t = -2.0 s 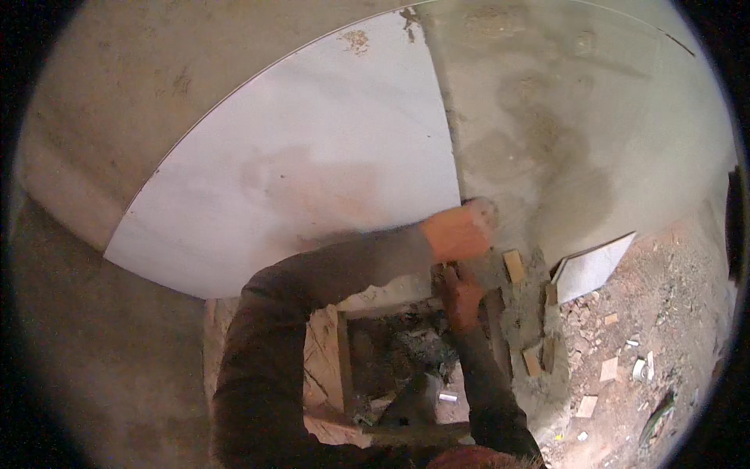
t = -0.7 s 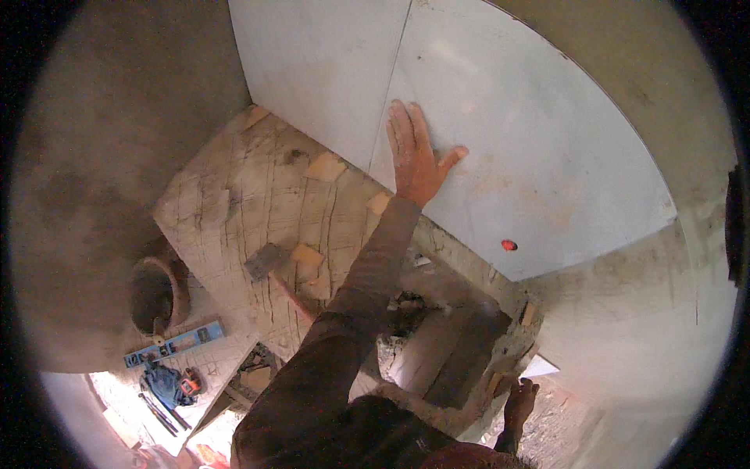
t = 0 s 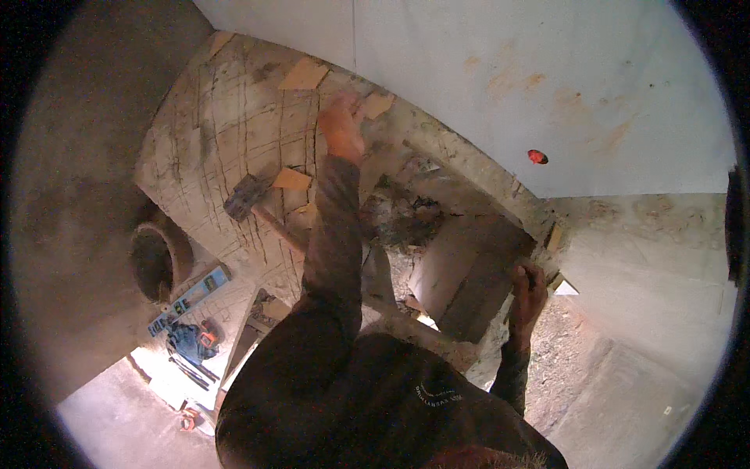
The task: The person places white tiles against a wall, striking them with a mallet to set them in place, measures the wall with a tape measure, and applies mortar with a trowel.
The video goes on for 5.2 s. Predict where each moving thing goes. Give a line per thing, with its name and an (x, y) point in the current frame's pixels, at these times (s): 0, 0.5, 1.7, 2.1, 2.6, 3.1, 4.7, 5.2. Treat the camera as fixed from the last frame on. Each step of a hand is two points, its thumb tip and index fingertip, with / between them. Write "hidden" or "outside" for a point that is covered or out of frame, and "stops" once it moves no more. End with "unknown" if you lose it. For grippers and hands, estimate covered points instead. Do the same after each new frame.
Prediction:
left hand: (340, 92)/(342, 86) (359, 79)/(371, 80) (363, 102)/(369, 89) (368, 91)/(374, 92) (368, 87)/(375, 91) (373, 84)/(378, 84) (373, 99)/(372, 102) (436, 80)/(394, 56)
right hand: (521, 272)/(522, 265) (414, 182)/(416, 177) (383, 120)/(393, 118) (394, 106)/(400, 99) (400, 106)/(404, 103) (401, 112)/(400, 101) (472, 216)/(473, 204) (512, 319)/(534, 311)

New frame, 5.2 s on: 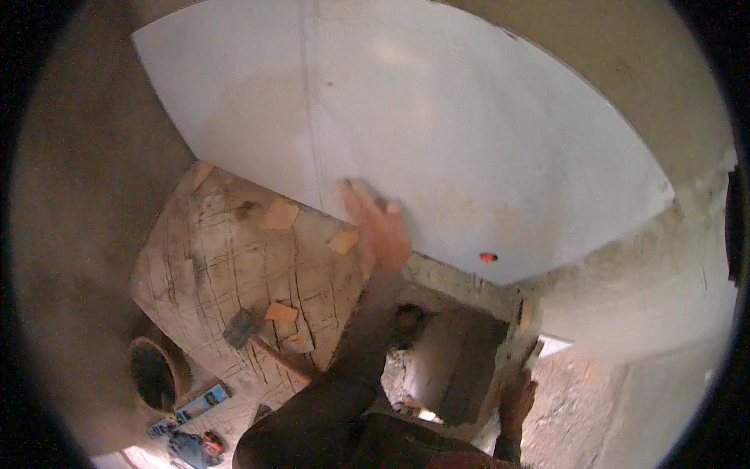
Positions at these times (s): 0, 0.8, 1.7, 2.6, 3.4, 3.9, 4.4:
rubber mallet with wooden handle: (258, 342) (257, 322) (463, 293) (475, 320) (463, 338) (461, 300) (477, 285)
left hand: (386, 204)/(347, 188) (265, 315)/(235, 312) (352, 265)/(348, 258) (419, 242)/(363, 211) (429, 247)/(376, 212) (439, 251)/(381, 217) (439, 249)/(382, 215)
right hand: (508, 386)/(528, 371) (530, 389)/(537, 392) (467, 342)/(467, 326) (506, 323)/(505, 306) (495, 348)/(506, 336) (484, 323)/(489, 309) (493, 312)/(497, 303)

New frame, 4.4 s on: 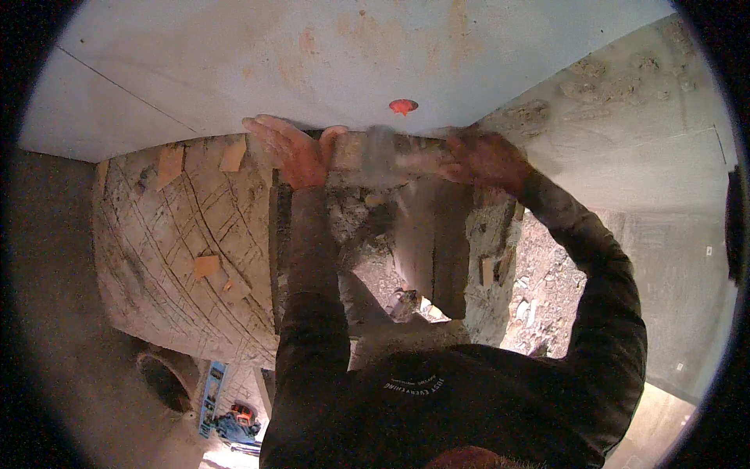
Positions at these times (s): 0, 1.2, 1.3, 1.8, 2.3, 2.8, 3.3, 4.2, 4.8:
rubber mallet with wooden handle: (408, 159) (462, 151) (464, 159) (484, 112) (455, 122) (524, 90) (416, 70) (311, 64) (626, 123)
left hand: (345, 128)/(261, 117) (322, 134)/(245, 125) (318, 136)/(240, 129) (305, 116)/(262, 111) (304, 102)/(247, 132) (345, 132)/(268, 120) (348, 126)/(271, 116) (355, 124)/(285, 112) (355, 128)/(280, 113)
right hand: (440, 189)/(445, 175) (495, 184)/(514, 170) (498, 189)/(518, 172) (519, 157)/(544, 146) (513, 158)/(541, 137) (549, 121)/(570, 85) (464, 117)/(489, 86) (363, 134)/(387, 109) (615, 152)/(588, 143)

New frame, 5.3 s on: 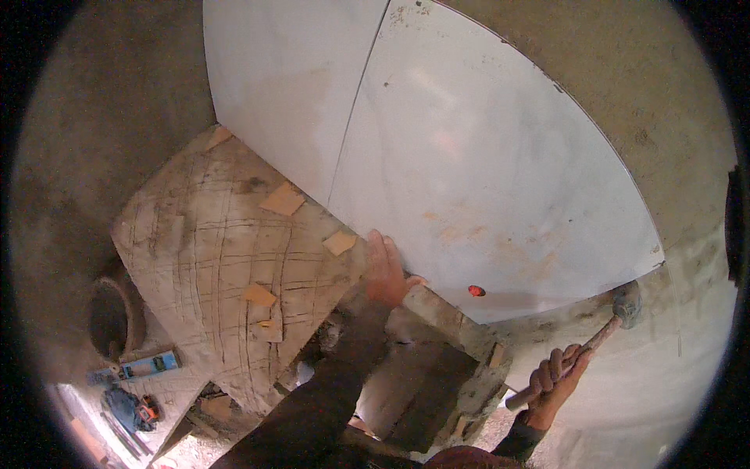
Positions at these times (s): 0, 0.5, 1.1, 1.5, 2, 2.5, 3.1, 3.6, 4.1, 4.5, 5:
rubber mallet with wooden handle: (604, 332) (606, 352) (486, 365) (478, 363) (480, 339) (466, 437) (446, 445) (451, 448) stops
left hand: (427, 279)/(389, 236) (439, 278)/(407, 232) (506, 295)/(523, 231) (500, 291)/(516, 225) (487, 284)/(516, 223) (439, 298)/(421, 273) (396, 324)/(391, 313) (308, 373)/(311, 356) (267, 357)/(256, 342) (266, 358)/(259, 338) (282, 342)/(273, 327)
right hand: (591, 348)/(574, 347) (573, 378)/(562, 371) (494, 375)/(502, 372) (490, 363)/(501, 352) (482, 360)/(495, 350) (466, 456)/(480, 450) (442, 466)/(458, 459) (457, 457)/(467, 452) (472, 444)/(480, 440) (444, 446)/(448, 443) (335, 417)/(339, 401)

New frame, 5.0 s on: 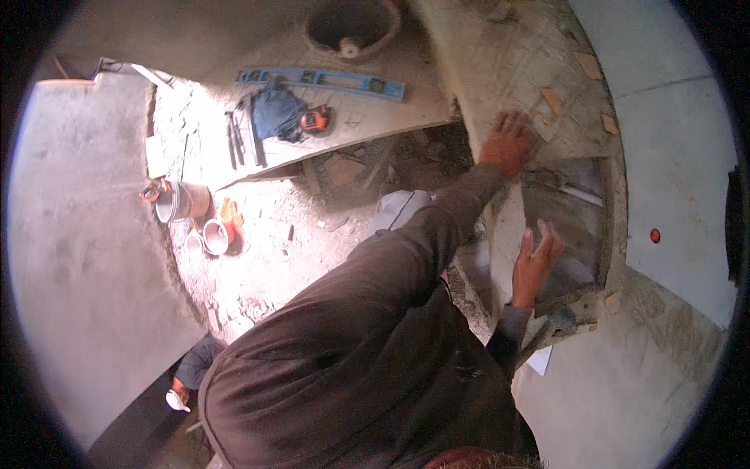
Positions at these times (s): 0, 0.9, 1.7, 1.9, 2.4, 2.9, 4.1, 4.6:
blue cloth rag: (277, 113) (219, 80) (702, 291) (710, 348) hidden hidden (617, 121) (623, 139)
left hand: (528, 149)/(526, 134) (220, 82)/(208, 84) (482, 2)/outside (459, 29)/(452, 12) (444, 35)/(441, 17) (482, 40)/(470, 17) (496, 48)/(487, 21) (497, 48)/(485, 20)
right hand: (531, 233)/(543, 224) (495, 209)/(507, 205) (685, 274)/(685, 295) (709, 340)/(702, 359) unknown

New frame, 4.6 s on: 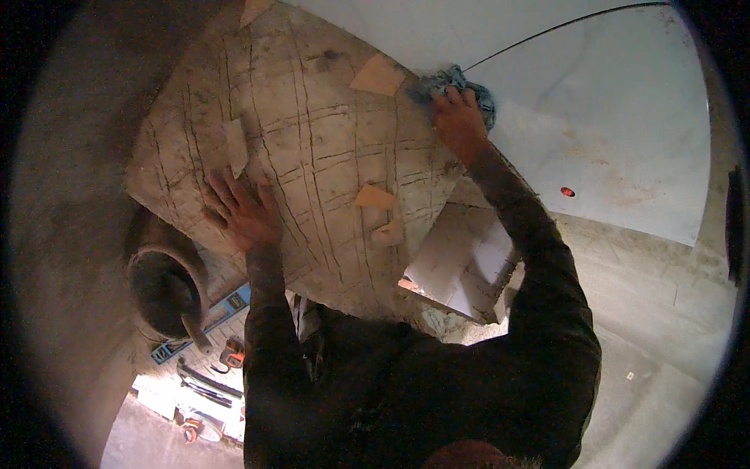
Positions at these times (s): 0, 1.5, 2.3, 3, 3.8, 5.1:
rubber mallet with wooden handle: hidden hidden (517, 321) (502, 203) (506, 164) (549, 210)
blue cloth rag: (457, 94) (339, 211) stops
left hand: (261, 181)/(223, 169) (376, 125)/(365, 112) (436, 112)/(423, 87) (450, 117)/(423, 89) (454, 118)/(426, 90) (430, 115)/(416, 91)
right hand: (438, 121)/(437, 104) (514, 272)/(517, 260) (511, 334)/(516, 332) (530, 221)/(531, 202) (530, 195)/(537, 186) (542, 250)/(546, 245)

